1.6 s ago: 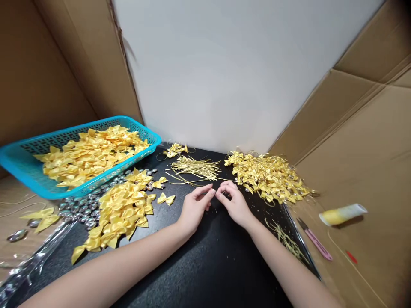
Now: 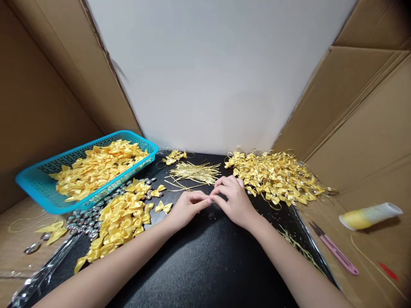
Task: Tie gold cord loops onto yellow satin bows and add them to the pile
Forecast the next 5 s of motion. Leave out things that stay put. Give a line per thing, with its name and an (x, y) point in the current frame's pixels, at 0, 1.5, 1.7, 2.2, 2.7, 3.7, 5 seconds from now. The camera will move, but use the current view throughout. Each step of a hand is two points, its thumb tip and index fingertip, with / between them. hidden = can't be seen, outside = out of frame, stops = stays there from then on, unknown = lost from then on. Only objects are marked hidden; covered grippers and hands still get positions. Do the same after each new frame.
left hand: (214, 201)/(214, 206) (204, 200)/(207, 207) (205, 203)/(206, 209) (208, 204)/(206, 210) (209, 197)/(209, 205) (210, 197)/(214, 201) (209, 199)/(208, 206)

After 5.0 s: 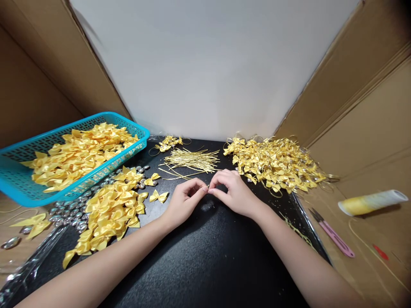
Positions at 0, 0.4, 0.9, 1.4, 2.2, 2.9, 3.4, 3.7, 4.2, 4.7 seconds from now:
thin gold cord: (207, 190) (205, 193) (204, 194) (204, 195) (207, 198) (209, 201) (210, 192) (207, 197) (212, 196) (210, 192)
left hand: (207, 188)/(206, 195) (202, 190)/(201, 197) (203, 194)/(199, 201) (203, 195)/(200, 200) (200, 187)/(197, 195) (199, 187)/(193, 196) (206, 189)/(212, 177) (203, 178)/(204, 192) (212, 194)/(213, 199) (209, 192)/(209, 198)
right hand: (208, 190)/(212, 194) (207, 192)/(210, 195) (207, 193)/(210, 196) (205, 194)/(209, 197) (213, 185)/(212, 180) (216, 184)/(219, 187) (218, 186)/(222, 191) (217, 185)/(219, 191) (215, 184)/(216, 188) (209, 190)/(211, 194)

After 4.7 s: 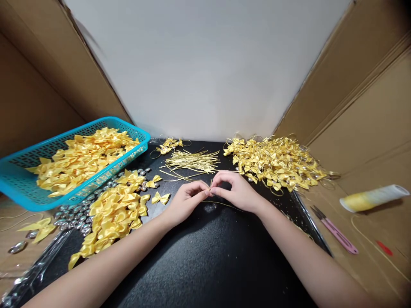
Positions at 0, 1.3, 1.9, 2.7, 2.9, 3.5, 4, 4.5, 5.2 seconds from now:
left hand: (210, 192)/(210, 198) (201, 189)/(202, 198) (202, 190)/(202, 200) stops
right hand: (210, 190)/(212, 194) (207, 191)/(204, 189) (209, 189)/(207, 193) (207, 192)/(206, 195) (206, 193)/(205, 194) (206, 193)/(204, 197) stops

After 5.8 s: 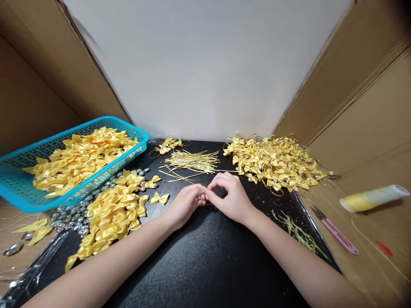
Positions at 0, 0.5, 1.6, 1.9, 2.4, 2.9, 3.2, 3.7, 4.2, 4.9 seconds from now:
right hand: (209, 192)/(209, 196) (210, 192)/(211, 192) (208, 197)/(208, 193) (206, 196)/(206, 195) (207, 198)/(211, 202) (210, 194)/(212, 201) (214, 190)/(217, 200) (213, 189)/(219, 199) (215, 189)/(222, 198) (215, 195)/(222, 203)

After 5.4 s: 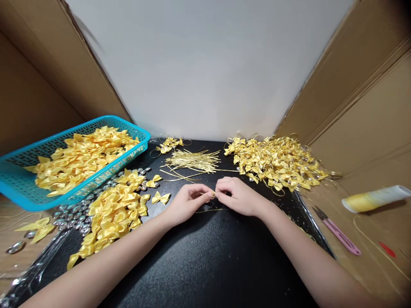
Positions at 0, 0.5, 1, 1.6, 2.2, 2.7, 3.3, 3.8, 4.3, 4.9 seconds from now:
right hand: (217, 195)/(223, 204) (214, 198)/(220, 206) (216, 196)/(220, 203) (219, 195)/(222, 201) (215, 204)/(208, 195) (216, 199)/(214, 201) (222, 194)/(219, 198) (222, 199)/(215, 196) (219, 198)/(214, 202) (225, 197)/(219, 201)

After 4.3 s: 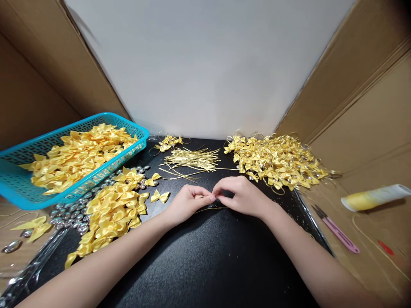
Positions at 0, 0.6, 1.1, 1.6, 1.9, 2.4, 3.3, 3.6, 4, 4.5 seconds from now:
left hand: (216, 198)/(214, 205) (217, 198)/(214, 206) (216, 198)/(213, 205) (217, 199)/(214, 205) (217, 199)/(214, 205) (215, 201)/(219, 195) (215, 195)/(213, 204) stops
right hand: (218, 196)/(214, 200) (224, 195)/(219, 200) (227, 194)/(222, 197) (228, 194)/(223, 197) (229, 193)/(223, 196) (227, 194)/(222, 198) (223, 198)/(219, 196) (221, 195)/(220, 200) (223, 193)/(224, 199) (220, 198)/(219, 199)

